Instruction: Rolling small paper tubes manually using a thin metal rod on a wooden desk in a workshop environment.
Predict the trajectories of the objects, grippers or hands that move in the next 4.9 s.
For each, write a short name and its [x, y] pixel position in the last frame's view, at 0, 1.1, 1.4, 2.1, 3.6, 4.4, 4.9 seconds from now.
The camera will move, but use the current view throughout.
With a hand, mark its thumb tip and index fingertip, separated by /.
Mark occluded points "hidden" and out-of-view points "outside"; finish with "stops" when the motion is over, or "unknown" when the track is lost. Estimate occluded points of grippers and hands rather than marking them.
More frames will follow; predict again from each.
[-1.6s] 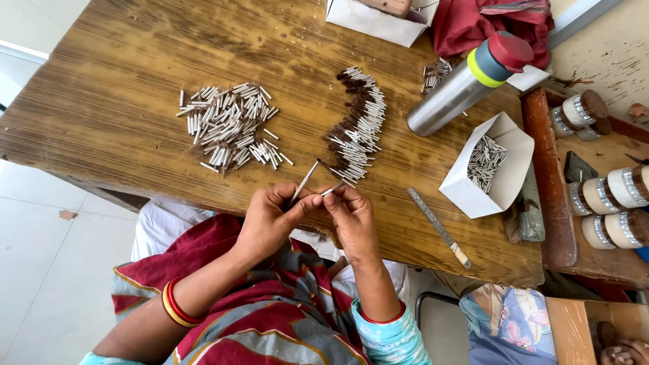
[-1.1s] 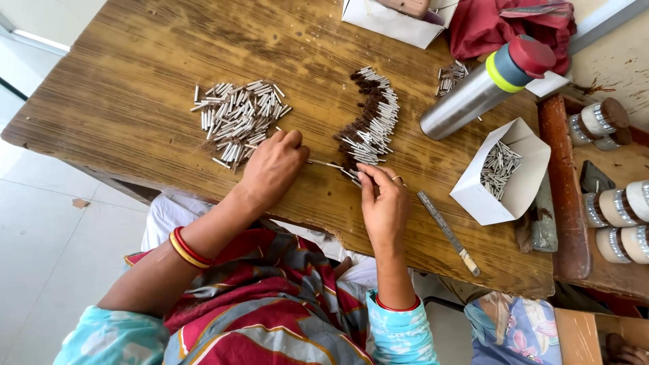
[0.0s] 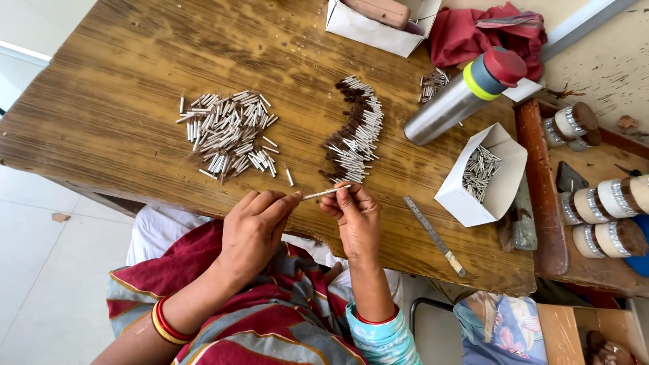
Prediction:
thin rod with dark tip: [306, 197] [285, 193] [293, 195] [285, 191] [294, 195] [286, 154] [290, 170]
small white tube with brown tuft: [343, 188] [315, 203] [339, 181] hidden hidden hidden hidden
small white tube with brown tuft: [289, 176] [289, 176] [289, 176] [308, 219] [319, 206] [332, 186] hidden
left hand: [289, 213]/[299, 195] [303, 214]/[305, 220] [295, 206]/[294, 196] [290, 201]/[289, 188] [306, 215]/[309, 215] [260, 154]/[262, 151] [289, 184]/[290, 168]
right hand: [342, 191]/[337, 187] [329, 195]/[322, 195] [333, 190]/[332, 183] [312, 217]/[311, 212] [332, 202]/[328, 198] [336, 185]/[333, 175] [312, 201]/[313, 194]

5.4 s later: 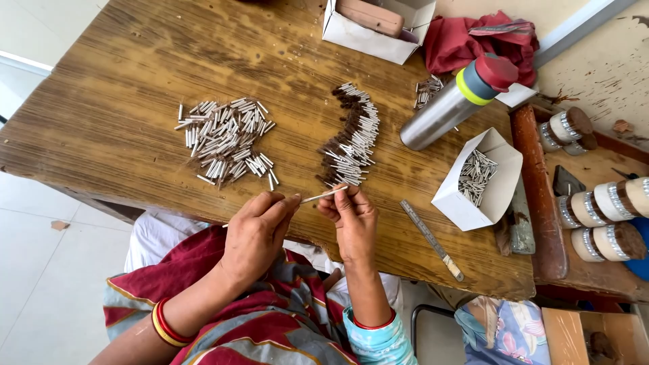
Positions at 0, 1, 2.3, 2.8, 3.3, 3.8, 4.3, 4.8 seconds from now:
thin rod with dark tip: [305, 200] [290, 201] [292, 194] [296, 202] [281, 198] [300, 238] [295, 207] [277, 191]
small white tube with brown tuft: [340, 189] [321, 203] hidden hidden hidden hidden hidden hidden
small white tube with brown tuft: hidden hidden [325, 187] [330, 189] [309, 204] [335, 172] hidden hidden
small white tube with brown tuft: hidden hidden hidden [282, 191] [282, 191] [282, 191] [310, 206] [303, 209]
left hand: [293, 215]/[299, 199] [303, 213]/[302, 215] [279, 205]/[283, 193] [285, 212]/[287, 201] [297, 211]/[300, 220] [296, 241]/[295, 233] [300, 213]/[298, 207] [283, 203]/[283, 192]
right hand: [341, 192]/[335, 189] [315, 208]/[311, 206] [328, 186]/[325, 183] [333, 189]/[329, 186] [319, 197]/[316, 196] [338, 176]/[337, 164] [312, 212]/[312, 205] [304, 214]/[306, 205]

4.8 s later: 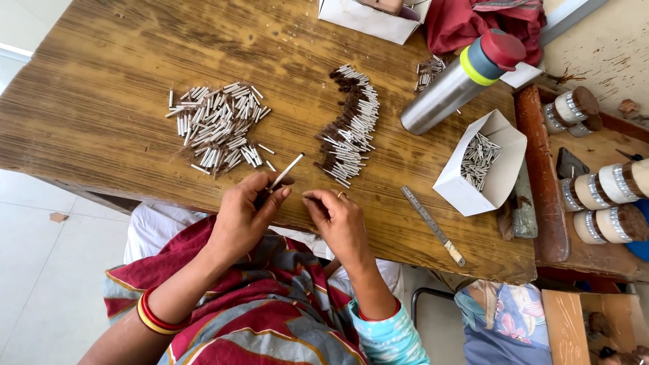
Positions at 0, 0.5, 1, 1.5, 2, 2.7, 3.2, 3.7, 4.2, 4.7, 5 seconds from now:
thin rod with dark tip: [280, 178] [303, 188] [300, 194] [284, 192] [285, 202] [299, 195] [298, 190] [306, 188] [302, 199] [277, 195] [277, 195]
small white tube with brown tuft: [306, 198] [338, 179] [336, 182] [306, 196] [319, 191] hidden hidden hidden hidden hidden hidden
small white tube with brown tuft: [270, 166] [270, 166] [270, 166] [270, 166] [270, 166] [305, 197] [333, 177] [337, 181] [331, 190] [307, 196] [311, 192]
left hand: [286, 191]/[286, 179] [290, 202]/[297, 184] [290, 205]/[294, 194] [298, 204]/[298, 206] [284, 208]/[284, 199] [299, 201]/[301, 192] [288, 200]/[291, 186] [293, 201]/[299, 185] [294, 207]/[295, 199] [300, 204]/[304, 206] [299, 205]/[301, 209]
right hand: [307, 203]/[309, 193] [351, 177]/[344, 174] [342, 183]/[338, 178] [317, 193]/[314, 193] [330, 185]/[320, 186] [316, 200]/[316, 190] [348, 176]/[342, 173] [347, 181]/[341, 179] [330, 192]/[326, 187] [319, 193]/[316, 193] [323, 191]/[317, 184]

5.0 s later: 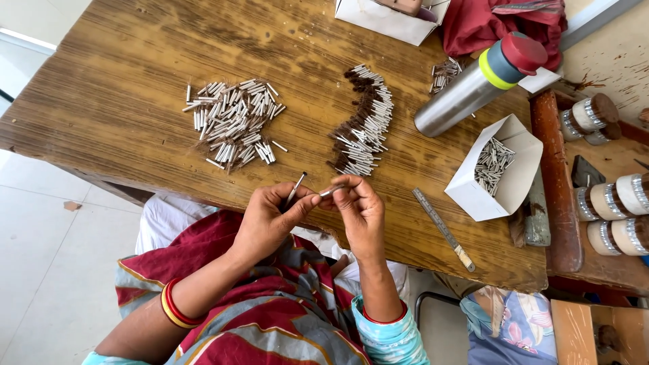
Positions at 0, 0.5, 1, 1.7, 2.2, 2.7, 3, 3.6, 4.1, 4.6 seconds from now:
thin rod with dark tip: [293, 192] [294, 182] [307, 187] [278, 169] [323, 193] [315, 199] [303, 189] [316, 184] [275, 164] [258, 174]
small white tube with brown tuft: [331, 191] [358, 165] hidden hidden hidden hidden hidden hidden hidden hidden
small white tube with brown tuft: [280, 146] [280, 146] [327, 188] [315, 201] [353, 186] [352, 190] [329, 197] [339, 197] [335, 200] hidden
left hand: [316, 203]/[317, 206] [296, 188]/[302, 180] [315, 194]/[321, 165] [279, 178]/[281, 160] [313, 204]/[318, 191] [307, 206]/[309, 195] [318, 203]/[323, 206] [320, 191]/[322, 183] [326, 177]/[333, 169] [316, 172]/[323, 162]
right hand: [340, 190]/[334, 182] [359, 165]/[361, 156] [325, 194]/[326, 188] [316, 203]/[316, 197] [358, 188]/[355, 183] [355, 192]/[351, 189] [337, 196]/[335, 194] [341, 206]/[344, 195] [349, 190]/[363, 186] [360, 189]/[366, 187]

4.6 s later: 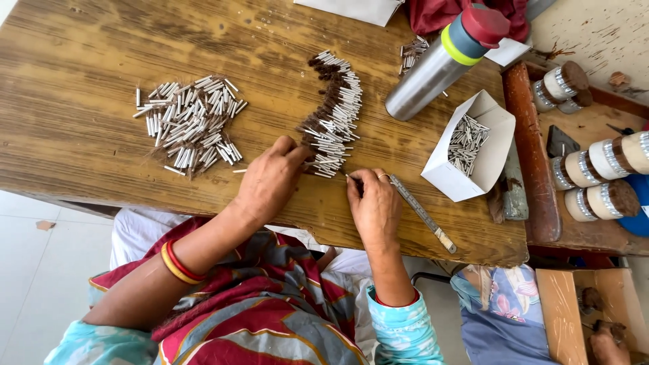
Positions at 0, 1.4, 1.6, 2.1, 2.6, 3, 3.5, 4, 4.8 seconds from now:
thin rod with dark tip: [241, 170] [292, 174] [299, 177] [294, 179] [294, 170] [295, 156] [306, 164] [308, 179] [300, 172]
small white tube with brown tuft: hidden [318, 175] [335, 168] [329, 175] [322, 183] [341, 153] hidden hidden hidden
small white tube with brown tuft: hidden [286, 158] [286, 158] [286, 158] [286, 158] [298, 166] [311, 175] [342, 172] [322, 183]
left hand: [302, 164]/[308, 154] [279, 185]/[283, 172] [282, 191]/[291, 174] [288, 190]/[289, 181] [310, 189]/[314, 194] [290, 161]/[293, 154] [307, 180]/[301, 176] [293, 191]/[301, 174] [311, 191]/[314, 191]
right hand: [349, 179]/[355, 176] [326, 173]/[322, 171] [343, 167]/[338, 166] [334, 175]/[332, 170] [335, 175]/[329, 175] [344, 156]/[345, 148] [318, 178]/[319, 169] [354, 169]/[349, 168] [339, 176]/[333, 174]

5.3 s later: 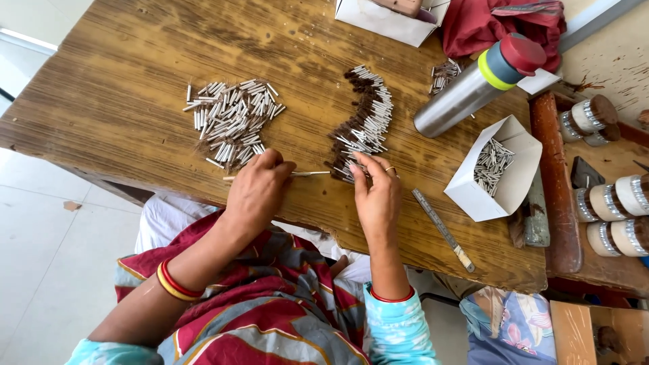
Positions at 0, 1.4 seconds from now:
thin rod with dark tip: [296, 173] [315, 185]
left hand: [288, 179]/[291, 171] [302, 198]/[307, 182]
right hand: [354, 165]/[358, 153] [355, 178]/[351, 175]

